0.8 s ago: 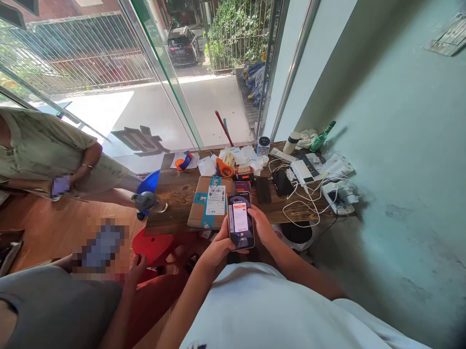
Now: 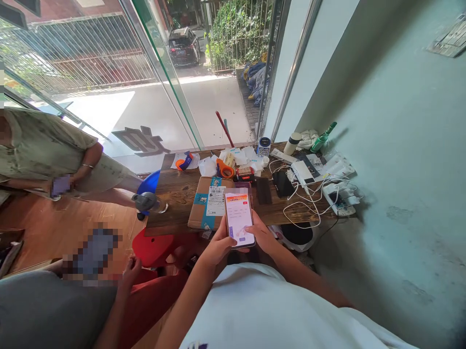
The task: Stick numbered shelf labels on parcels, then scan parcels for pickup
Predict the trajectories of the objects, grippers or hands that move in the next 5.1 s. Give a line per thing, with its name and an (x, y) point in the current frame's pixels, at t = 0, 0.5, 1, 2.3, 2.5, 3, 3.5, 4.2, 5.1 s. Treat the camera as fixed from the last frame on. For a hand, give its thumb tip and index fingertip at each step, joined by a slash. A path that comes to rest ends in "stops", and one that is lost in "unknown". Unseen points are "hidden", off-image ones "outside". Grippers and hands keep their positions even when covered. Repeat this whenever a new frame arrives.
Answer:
left hand: (236, 245)/(229, 208) (234, 247)/(230, 208) (241, 247)/(233, 209) (238, 251)/(237, 213) (239, 251)/(238, 214) (238, 249)/(236, 211) (243, 242)/(240, 210) (226, 235)/(231, 209) (241, 251)/(243, 211)
right hand: (245, 229)/(241, 211) (241, 232)/(241, 211) (246, 233)/(241, 211) (252, 218)/(246, 219) (253, 218)/(246, 219) (252, 217)/(246, 218) (254, 217)/(247, 217) (258, 222)/(253, 209) (254, 220)/(251, 215)

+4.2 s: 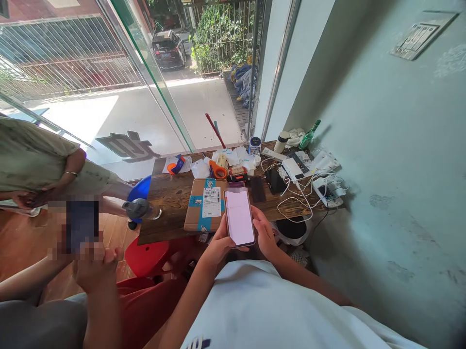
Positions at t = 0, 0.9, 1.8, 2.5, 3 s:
smartphone in tan case: (240, 217) (242, 216) (251, 233) stops
left hand: (224, 234)/(226, 208) (239, 248)/(238, 210) (76, 222)/(115, 208) (122, 231)/(132, 220) (98, 236)/(106, 221)
right hand: (254, 219)/(248, 207) (250, 217)/(246, 212) (254, 234)/(252, 211) (253, 212)/(256, 205) (254, 209)/(257, 205)

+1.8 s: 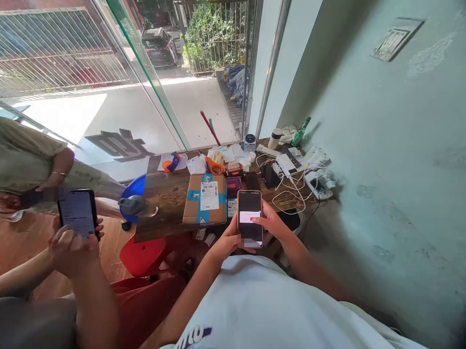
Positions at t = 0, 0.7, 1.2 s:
left hand: (77, 212)/(114, 200) (125, 219)/(133, 210) (100, 225)/(106, 212)
right hand: (253, 219)/(250, 199) (251, 199)/(254, 194) (252, 196)/(254, 194)

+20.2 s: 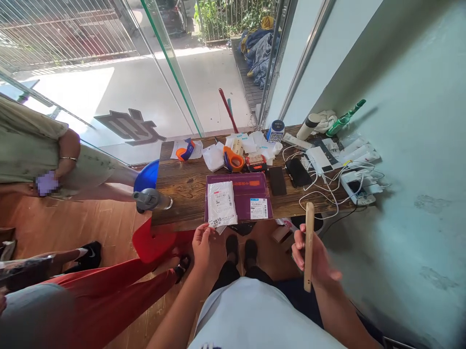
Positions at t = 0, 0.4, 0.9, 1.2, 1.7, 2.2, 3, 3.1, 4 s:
smartphone in tan case: (309, 246) (258, 232) (258, 236) (252, 227) (226, 220) (227, 223) (225, 220) (225, 220) (227, 223)
left hand: (210, 229)/(209, 226) (201, 233)/(201, 230) (195, 238)/(195, 236) (195, 237)/(194, 235) (192, 239)/(191, 237) (190, 238)/(190, 237) (189, 235)/(189, 234) (188, 235)/(189, 234) (201, 206)/(209, 203)
right hand: (343, 279)/(303, 231) (267, 230)/(261, 220) (260, 232)/(256, 225) (258, 220)/(245, 218) (223, 216)/(223, 212) (226, 212)/(222, 214) (223, 210)/(219, 211) (223, 209)/(220, 210) (224, 222)/(221, 212)

